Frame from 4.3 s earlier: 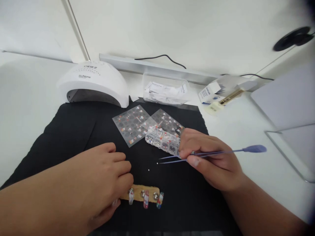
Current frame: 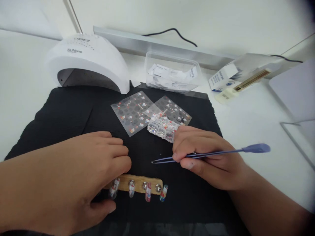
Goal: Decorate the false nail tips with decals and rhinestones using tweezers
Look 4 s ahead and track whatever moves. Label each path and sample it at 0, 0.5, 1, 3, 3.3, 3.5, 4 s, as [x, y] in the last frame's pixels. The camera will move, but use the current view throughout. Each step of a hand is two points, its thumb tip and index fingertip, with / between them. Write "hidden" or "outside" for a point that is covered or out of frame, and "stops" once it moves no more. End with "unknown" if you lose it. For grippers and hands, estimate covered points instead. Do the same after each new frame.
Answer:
purple tweezers: [212, 154] [212, 153] [223, 153] [231, 166] [238, 159] [224, 142] [210, 151]
tiny white rhinestone: [152, 163] [152, 162] [154, 167] hidden [159, 170] stops
right hand: [178, 160]/[178, 165] [179, 160]/[180, 166] [190, 162]/[186, 166] [196, 186]/[186, 187] [206, 172]/[192, 171] [208, 143]/[194, 148] [188, 162]/[183, 168]

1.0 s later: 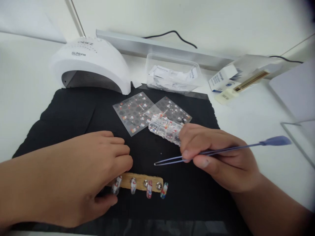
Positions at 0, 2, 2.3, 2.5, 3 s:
purple tweezers: [221, 151] [229, 162] [235, 156] [223, 141] [209, 149]
right hand: [190, 160]/[186, 164] [196, 181]/[186, 184] [205, 169]/[192, 168] [207, 142]/[194, 147] [188, 160]/[183, 166]

